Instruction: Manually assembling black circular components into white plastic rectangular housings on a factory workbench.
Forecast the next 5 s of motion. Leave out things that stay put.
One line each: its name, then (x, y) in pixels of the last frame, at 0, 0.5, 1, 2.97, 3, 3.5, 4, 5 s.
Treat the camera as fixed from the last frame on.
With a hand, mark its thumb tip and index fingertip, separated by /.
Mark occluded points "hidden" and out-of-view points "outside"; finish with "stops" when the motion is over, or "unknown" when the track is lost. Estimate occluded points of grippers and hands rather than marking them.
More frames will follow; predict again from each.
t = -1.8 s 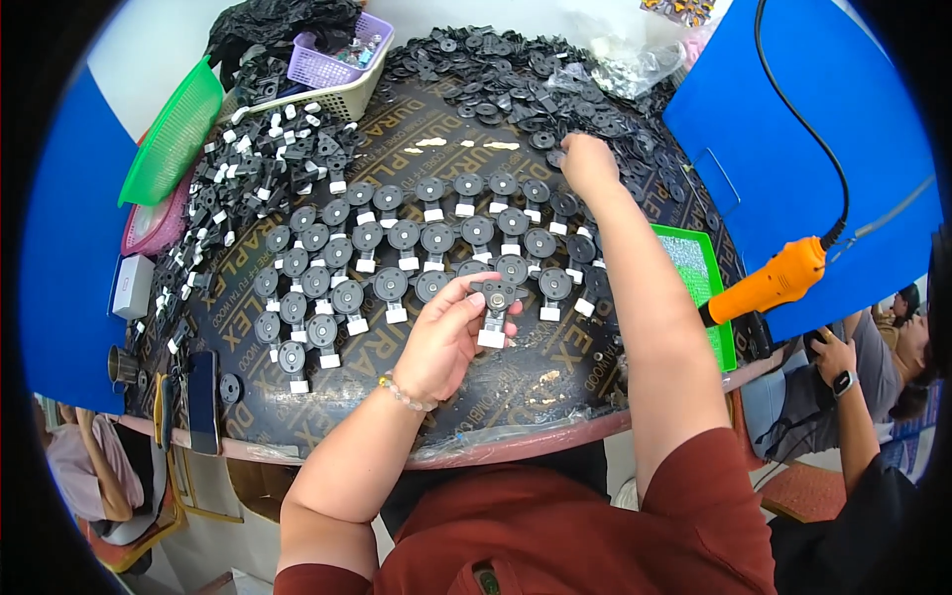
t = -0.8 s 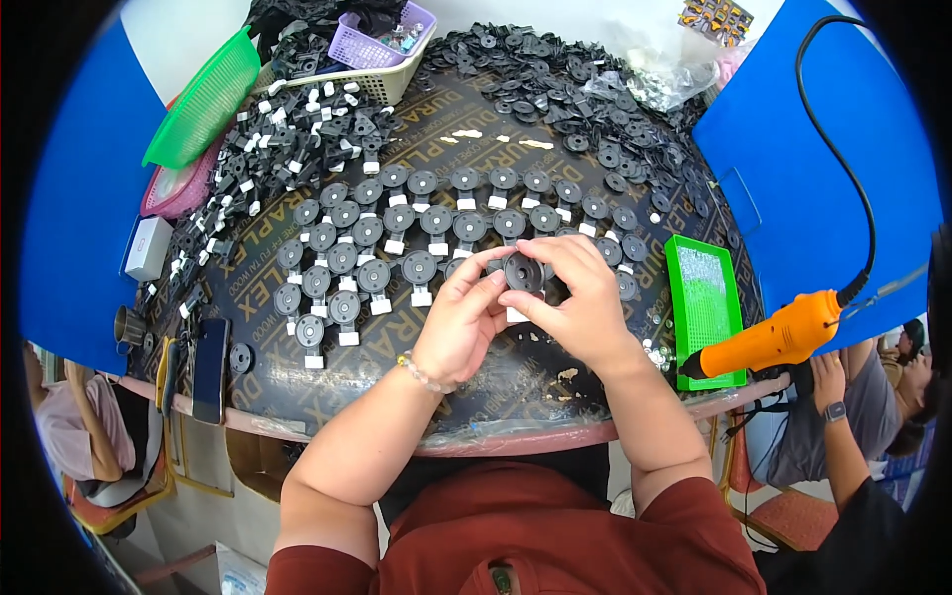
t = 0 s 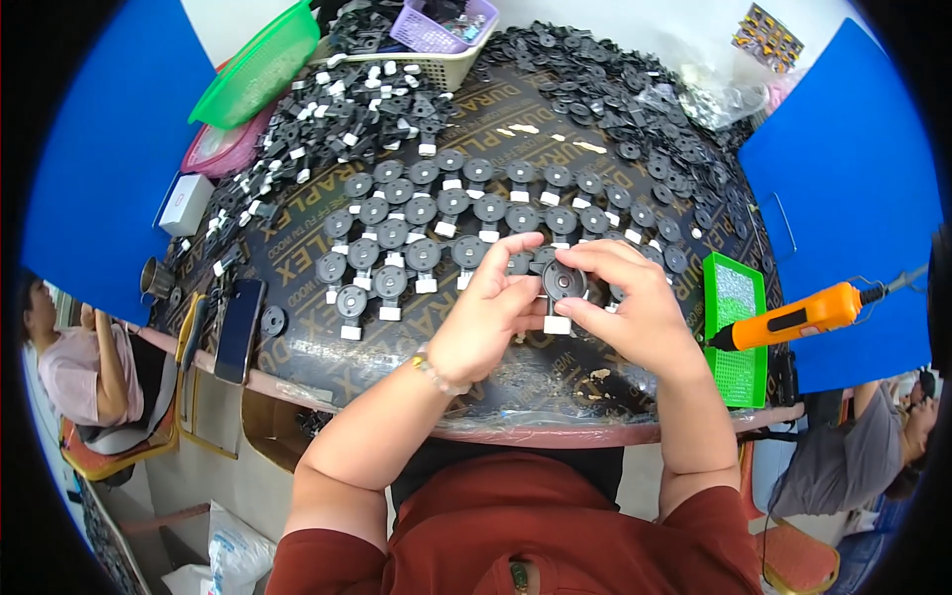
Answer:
black housing with white end: (558, 306) (428, 323) stops
black round disc: (562, 280) (428, 303) stops
black housing with white end: hidden hidden (236, 232) (580, 297) (577, 295) (572, 287) (577, 280) (576, 291)
black round disc: hidden hidden hidden hidden hidden hidden (625, 196) (581, 269)
left hand: (530, 279)/(535, 243) (209, 266)/(206, 242) (237, 247)/(233, 219) (575, 285)/(582, 267) (574, 284)/(580, 266) (573, 280)/(573, 259) (561, 261)/(574, 249) (552, 257)/(570, 247)
right hand: (565, 307)/(562, 257) (432, 327)/(428, 292) (594, 345)/(594, 315) (700, 224)/(698, 211) (702, 217)/(700, 203) (669, 187)/(667, 187) (615, 214)/(623, 200) (582, 297)/(587, 251)

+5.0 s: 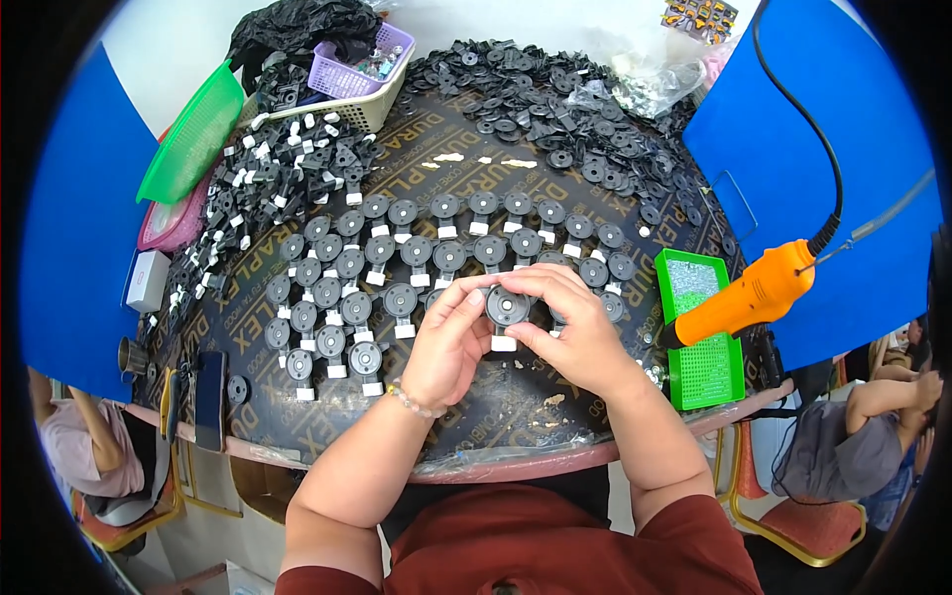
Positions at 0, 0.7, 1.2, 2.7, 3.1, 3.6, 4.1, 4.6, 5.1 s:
black housing with white end: (504, 327) (440, 379) (412, 370) stops
black round disc: (507, 303) (443, 354) (409, 349) stops
black housing with white end: hidden hidden hidden (516, 322) (527, 339) (508, 341) (509, 334) (500, 312) (512, 337)
black round disc: hidden hidden hidden hidden hidden hidden (593, 172) (530, 229) (515, 310)
left hand: (477, 295)/(496, 280) (315, 338)/(289, 282) (228, 317)/(220, 294) (512, 330)/(516, 285) (524, 348)/(531, 308) (515, 330)/(522, 310) (496, 313)/(520, 300) (481, 297)/(498, 279) (491, 302)/(514, 285)
right hand: (513, 332)/(508, 285) (458, 374)/(434, 329) (435, 373)/(414, 324) (627, 364)/(623, 363) (563, 344)/(569, 339) (629, 235)/(629, 220) (598, 182)/(597, 175) (525, 247)/(528, 202) (512, 332)/(522, 287)

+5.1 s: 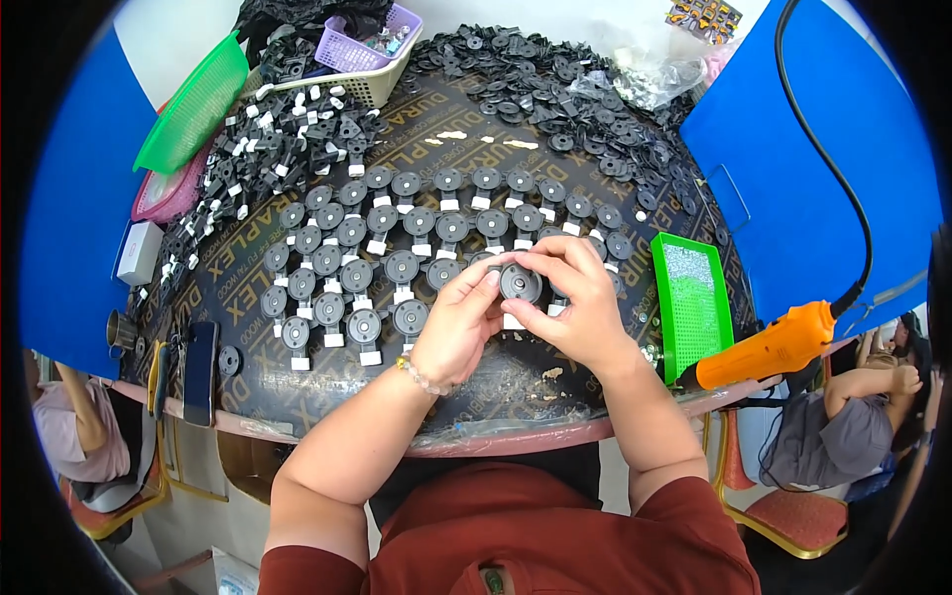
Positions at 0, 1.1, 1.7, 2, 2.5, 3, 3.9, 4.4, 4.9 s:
black housing with white end: (515, 306) (464, 335) stops
black round disc: (518, 281) (468, 312) stops
black housing with white end: hidden hidden (179, 259) (248, 246) (487, 255) (510, 289) (516, 307) (517, 297) (514, 280)
left hand: (494, 272)/(517, 258) (279, 302)/(283, 279) (176, 268)/(176, 248) (236, 257)/(213, 201) (477, 252)/(477, 227) (506, 297)/(514, 249) (517, 296)/(529, 278) (501, 280)/(517, 264) (497, 267)/(510, 249)
right hand: (515, 302)/(526, 258) (464, 336)/(468, 296) (595, 352)/(591, 330) (632, 353)/(632, 345) (641, 360)/(640, 357) (623, 358)/(624, 353) (617, 227)/(616, 200) (612, 170)/(609, 170) (579, 179)/(583, 165)

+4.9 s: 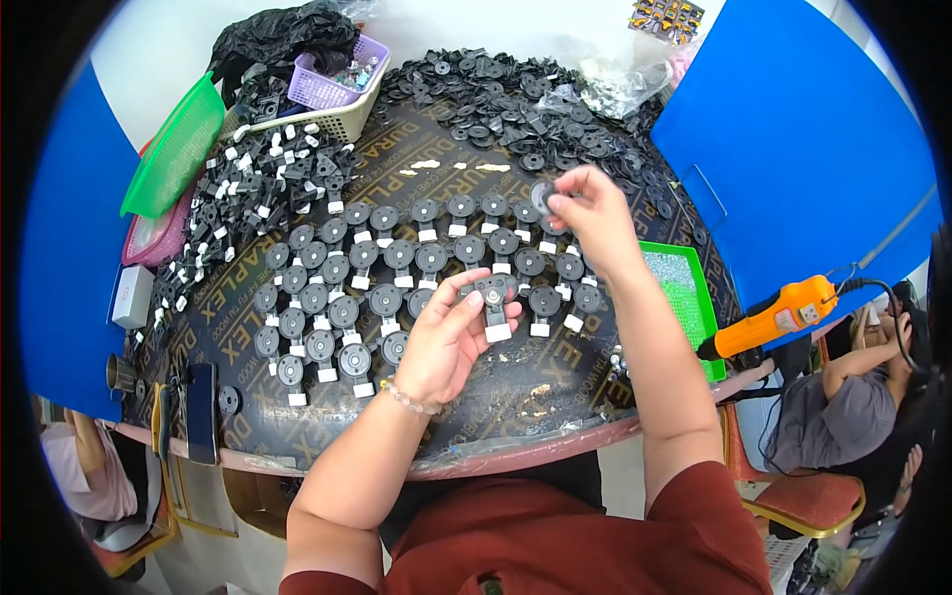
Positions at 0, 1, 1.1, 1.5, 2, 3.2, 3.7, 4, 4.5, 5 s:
black housing with white end: (494, 305) (496, 327) (498, 324) (421, 178) (412, 191) stops
black round disc: (546, 198) (500, 305) (501, 301) (426, 160) (412, 177) stops
black housing with white end: hidden hidden hidden hidden hidden (450, 274) (440, 298) (445, 303) (482, 318) (493, 327)
left hand: (477, 293)/(489, 274) (479, 298)/(498, 276) (474, 296)/(487, 271) (479, 326)/(471, 270) (188, 289)/(161, 282) (410, 274)/(434, 243) (442, 290)/(441, 272) (433, 285)/(462, 277) (473, 305)/(494, 287) (485, 314)/(502, 298)
right hand: (551, 199)/(554, 184) (512, 327)/(503, 282) (509, 317)/(496, 269) (426, 172)/(426, 147) (438, 154)/(444, 143) (625, 340)/(624, 339) (626, 351)/(625, 355) (627, 351)/(627, 354) (622, 339)/(623, 339) (523, 325)/(515, 309)

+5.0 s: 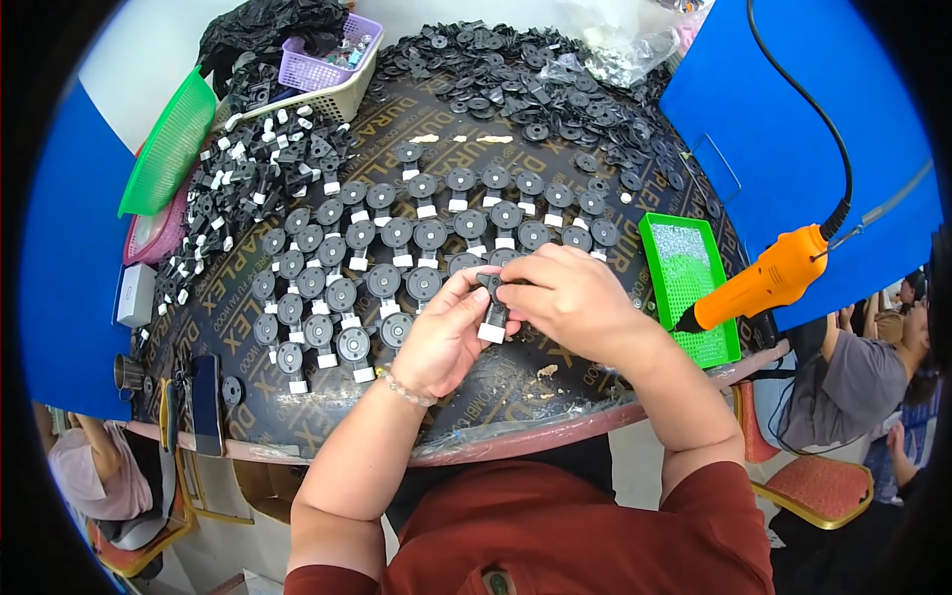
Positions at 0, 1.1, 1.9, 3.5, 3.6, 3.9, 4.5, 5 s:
black housing with white end: (494, 305) (468, 274) (463, 268) (481, 157) (473, 146) (463, 157) (451, 159) (438, 161)
black round disc: hidden (517, 151) (487, 243) (485, 136) (476, 127) (462, 136) (451, 141) (440, 147)
black housing with white end: hidden hidden hidden hidden hidden hidden (170, 272) (198, 239)
left hand: (485, 291)/(503, 274) (445, 267)/(459, 243) (432, 260)/(445, 236) (423, 283)/(426, 236) (422, 291)/(425, 240) (296, 371)/(302, 333) (185, 286)/(173, 268) (195, 255)/(181, 236)
right hand: (525, 302)/(516, 285) (512, 164)/(514, 130) (492, 270)/(486, 238) (474, 159)/(471, 119) (473, 140)/(472, 104) (459, 151)/(454, 121) (406, 150)/(403, 110) (584, 338)/(583, 331)

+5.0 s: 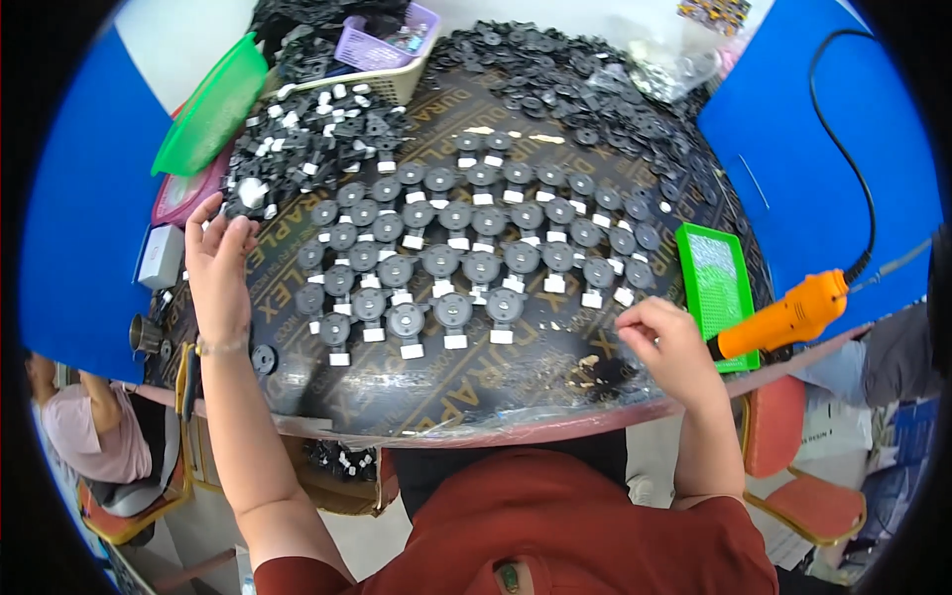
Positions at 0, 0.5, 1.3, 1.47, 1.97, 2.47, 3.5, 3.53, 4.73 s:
black housing with white end: (242, 202) (519, 242) (545, 298) (558, 308) (558, 308) (540, 304) (544, 297) (544, 296) (533, 288)
left hand: (239, 218)/(223, 197) (504, 240)/(493, 216) (542, 284)/(549, 266) (556, 298)/(563, 273) (550, 289)/(566, 276) (552, 300)/(556, 275) (527, 278)/(548, 265) (528, 278)/(549, 264) (518, 270)/(535, 254)
right hand: (627, 332)/(626, 325) (660, 360)/(652, 351) (653, 347)/(651, 342) (639, 336)/(642, 325) (616, 274)/(616, 251) (619, 148)/(613, 137) (624, 167)/(623, 162) (617, 163)/(614, 157) (566, 132)/(562, 125)

